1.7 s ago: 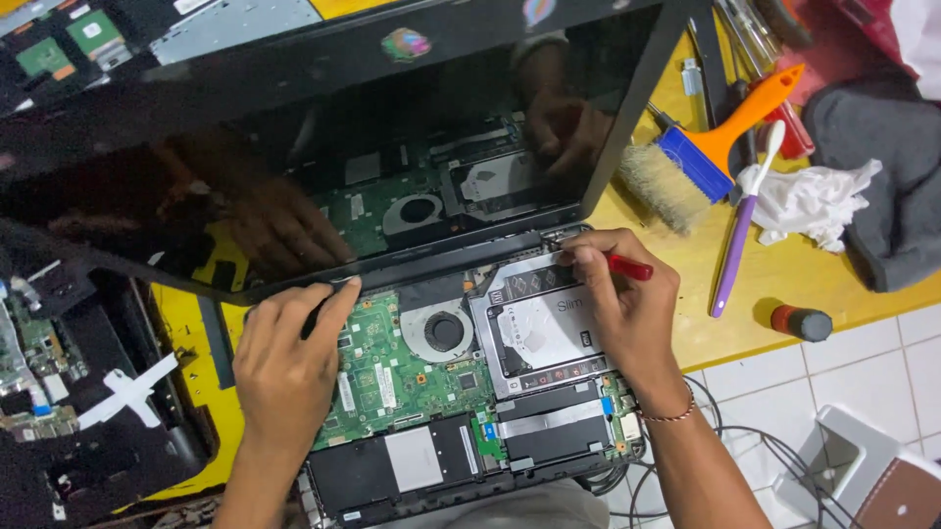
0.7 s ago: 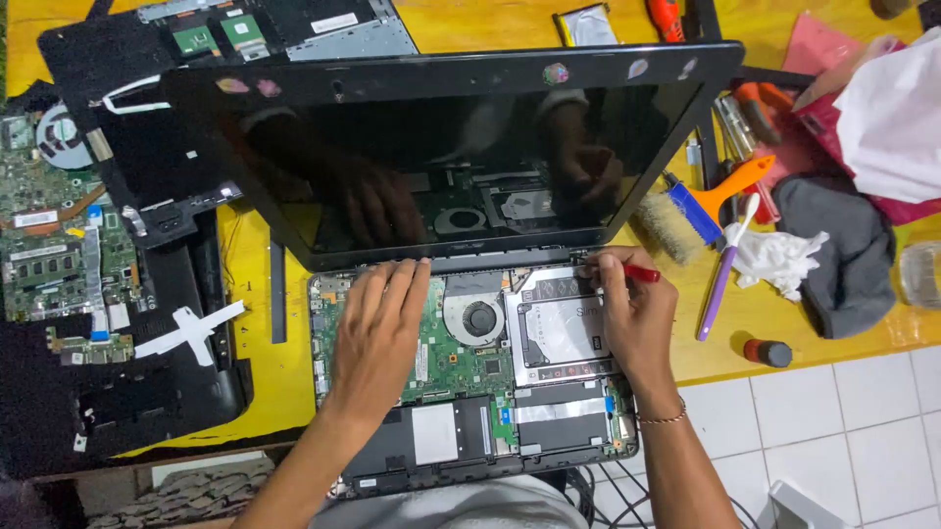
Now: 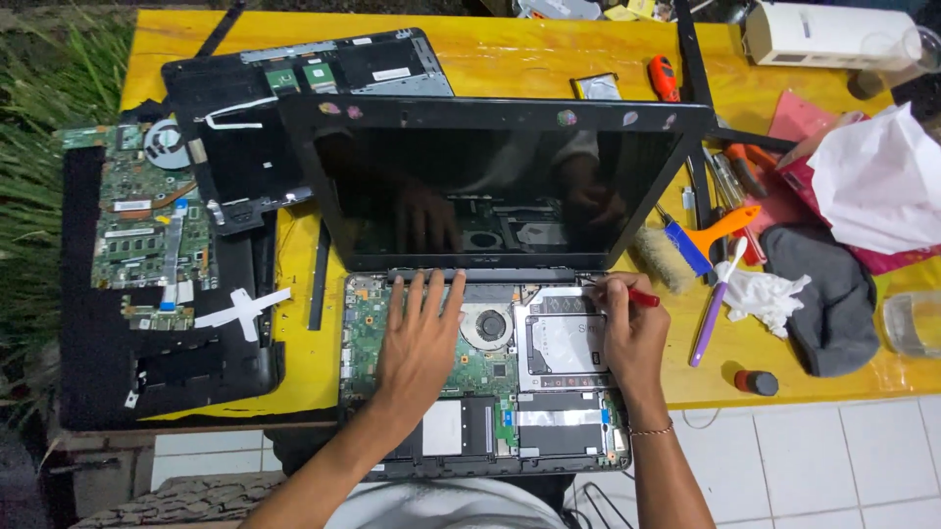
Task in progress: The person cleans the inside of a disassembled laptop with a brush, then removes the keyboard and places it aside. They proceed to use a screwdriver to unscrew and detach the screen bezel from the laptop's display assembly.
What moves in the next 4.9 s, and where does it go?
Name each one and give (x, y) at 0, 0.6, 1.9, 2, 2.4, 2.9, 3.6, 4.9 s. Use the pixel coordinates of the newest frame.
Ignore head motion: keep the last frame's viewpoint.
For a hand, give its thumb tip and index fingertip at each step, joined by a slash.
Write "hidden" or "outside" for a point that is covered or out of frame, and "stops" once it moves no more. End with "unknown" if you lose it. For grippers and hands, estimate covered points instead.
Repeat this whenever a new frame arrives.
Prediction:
small red-handled screwdriver: (638, 297) (624, 296) (630, 301) (627, 300) (623, 302) (628, 302) (651, 313) (630, 178)
left hand: (459, 317)/(463, 281) (452, 315)/(462, 280) (512, 293)/(525, 281) (513, 293)/(526, 283) (523, 291)/(533, 287) (526, 293)/(538, 284) (525, 301)/(533, 284) (523, 300)/(531, 279)
right hand: (616, 281)/(598, 284) (599, 278)/(581, 283) (603, 282)/(583, 290) (606, 282)/(585, 292) (599, 284)/(581, 291) (609, 284)/(591, 289) (637, 279)/(621, 269) (612, 155)/(612, 147)

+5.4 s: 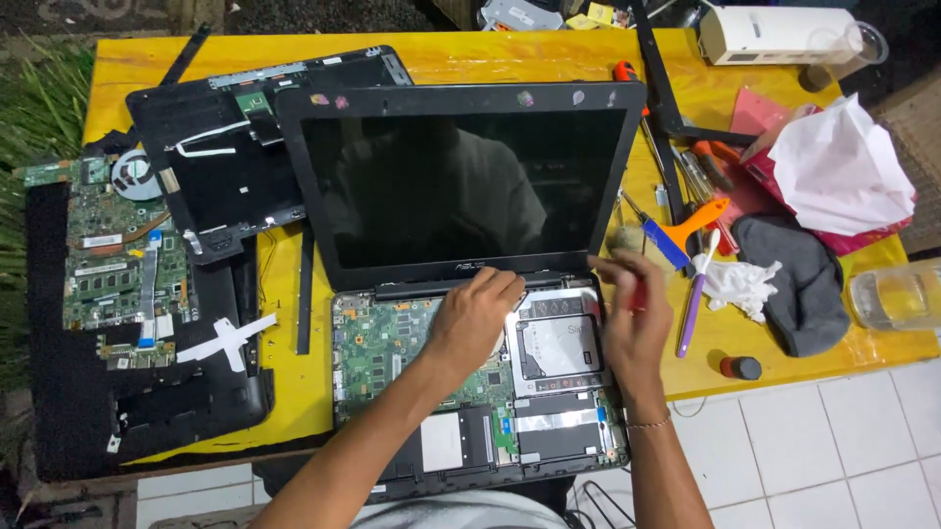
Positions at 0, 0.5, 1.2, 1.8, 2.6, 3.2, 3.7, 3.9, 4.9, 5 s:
small red-handled screwdriver: (640, 297) (628, 278) (607, 281) (550, 279) (502, 293) (476, 304) hidden hidden hidden hidden
left hand: (503, 295)/(523, 284) (505, 295)/(524, 284) (505, 294)/(521, 283) (465, 284)/(484, 278) (381, 297)/(386, 284) (376, 293)/(376, 288) (369, 306)/(373, 293) (370, 307)/(374, 293) (377, 312)/(381, 295) (378, 312)/(382, 294)
right hand: (618, 267)/(610, 253) (607, 261)/(575, 283) (578, 270)/(559, 279) (520, 273)/(510, 278) (473, 293)/(463, 293) (440, 303)/(430, 301) (408, 330)/(404, 323) (413, 332)/(410, 324) stops

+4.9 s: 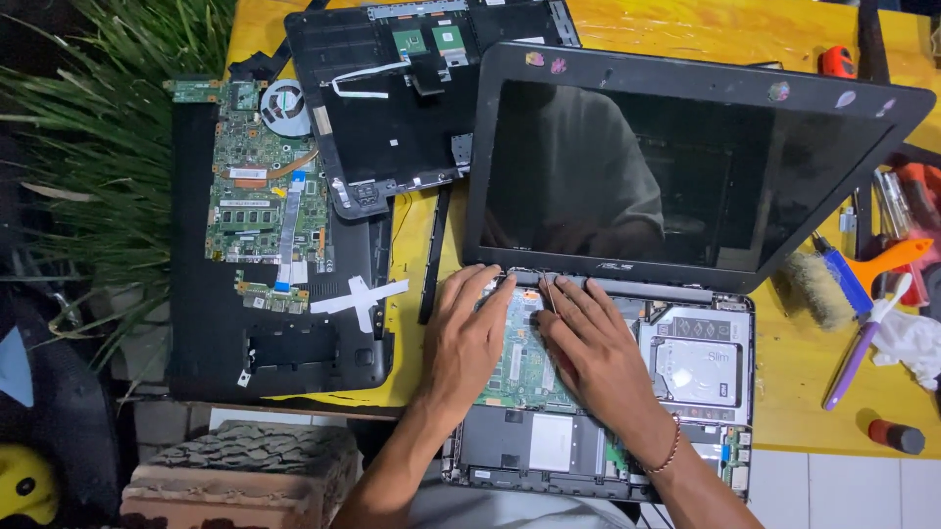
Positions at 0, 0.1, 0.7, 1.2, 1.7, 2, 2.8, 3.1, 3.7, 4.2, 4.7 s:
small red-handled screwdriver: hidden hidden hidden hidden hidden (601, 306) (579, 293) (576, 306) (548, 303) stops
left hand: (506, 301)/(515, 284) (506, 301)/(516, 283) (503, 299)/(514, 283) (501, 295)/(515, 276) (511, 276)/(515, 276) (511, 279)/(514, 278) stops
right hand: (544, 335)/(536, 324) (544, 334)/(535, 321) (542, 335)/(536, 324) (543, 335)/(537, 322) (545, 331)/(539, 318) (594, 309)/(581, 294) (561, 299)/(552, 283) (558, 306)/(547, 292) (565, 308)/(548, 285) (569, 302)/(544, 282) (565, 294)/(543, 280)

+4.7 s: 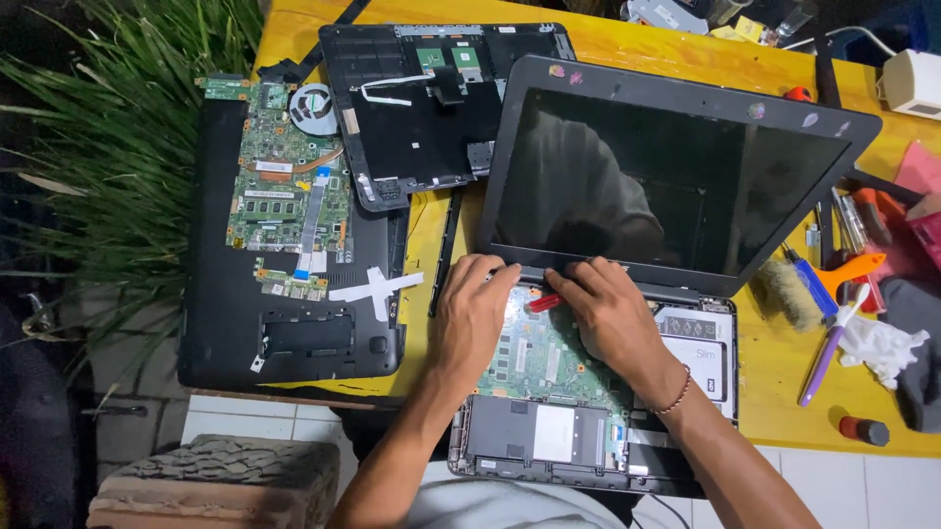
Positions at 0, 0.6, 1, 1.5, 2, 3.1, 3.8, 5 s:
small red-handled screwdriver: (545, 303) (537, 309) (622, 301) (644, 297) (828, 354) (754, 309) stops
left hand: (515, 278)/(519, 272) (505, 279)/(520, 273) (501, 296)/(522, 277) (503, 299)/(522, 276) (506, 297)/(527, 273) (526, 297)/(532, 272) (574, 298)/(606, 291) (587, 284)/(595, 266)
right hand: (566, 293)/(547, 279) (560, 300)/(545, 285) (608, 279)/(591, 267) (608, 278)/(602, 276) (814, 301)/(748, 301) (717, 281)/(704, 296) (705, 283)/(699, 305) (710, 280)/(701, 296)

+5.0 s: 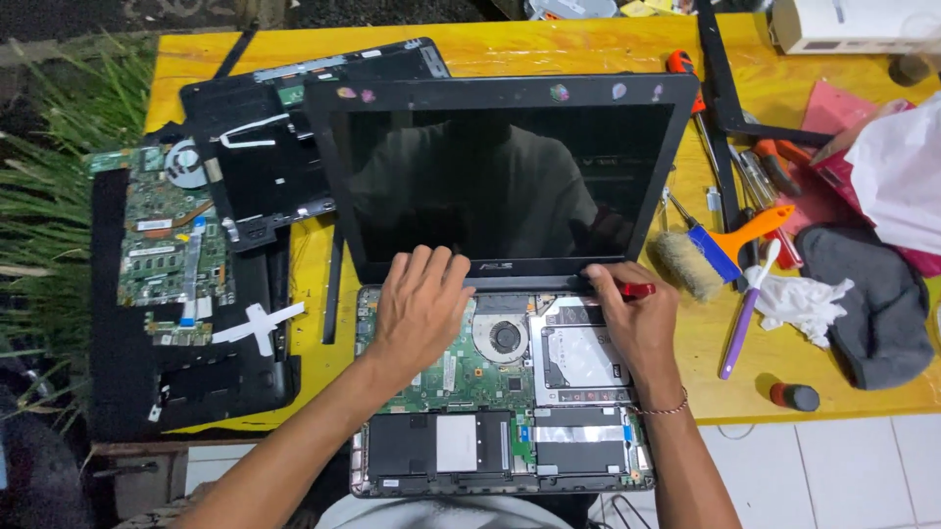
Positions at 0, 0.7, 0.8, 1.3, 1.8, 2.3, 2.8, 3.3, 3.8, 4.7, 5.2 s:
small red-handled screwdriver: (634, 289) (637, 291) (637, 290) (636, 295) (638, 292) (634, 293) (641, 299) (534, 308) (472, 306) (493, 307) (489, 305)
left hand: (468, 288)/(464, 270) (446, 289)/(406, 270) (442, 288)/(403, 271) (445, 286)/(353, 231) (445, 286)/(345, 230) (442, 285)/(340, 230) (438, 289)/(336, 219) (436, 290)/(337, 219) (434, 285)/(340, 211) (437, 283)/(343, 226) (433, 281)/(341, 217)
right hand: (587, 266)/(586, 283) (593, 268)/(588, 280) (594, 267)/(588, 278) (595, 268)/(587, 280) (596, 265)/(593, 279) (594, 265)/(589, 280) (604, 261)/(590, 294) (490, 304)/(498, 286) (444, 301)/(438, 293) (466, 304)/(468, 295) (462, 299)/(461, 295)

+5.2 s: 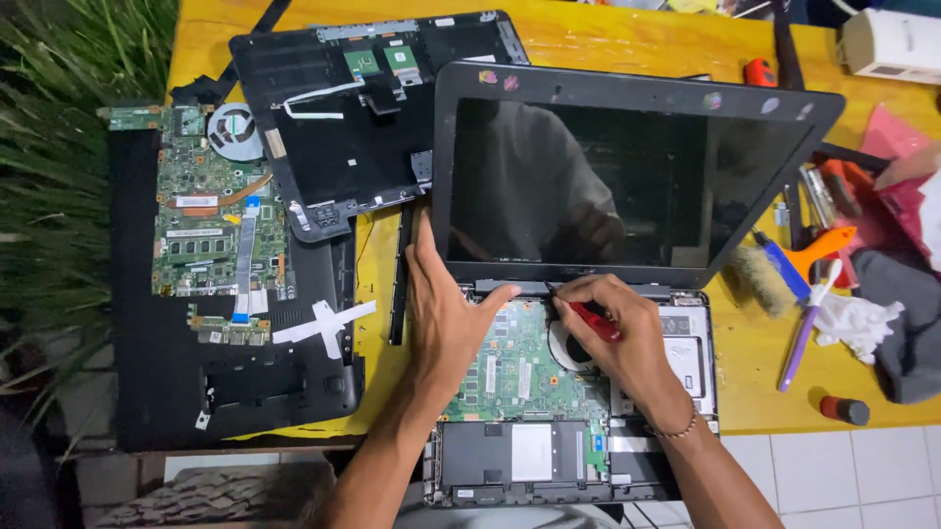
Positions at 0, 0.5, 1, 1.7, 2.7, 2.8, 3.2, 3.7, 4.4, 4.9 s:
small red-handled screwdriver: (590, 317) (620, 300) (605, 280) (646, 311) (731, 304) (733, 303) (728, 305) (851, 331) (744, 324) (747, 337)
right hand: (557, 308)/(557, 304) (596, 313)/(595, 309) (581, 305)/(585, 300) (609, 294)/(635, 286) (666, 291)/(736, 266) (666, 289)/(738, 265) (668, 293)/(733, 271) (810, 334)/(813, 329) (743, 339)/(759, 351) (819, 336)/(827, 334)

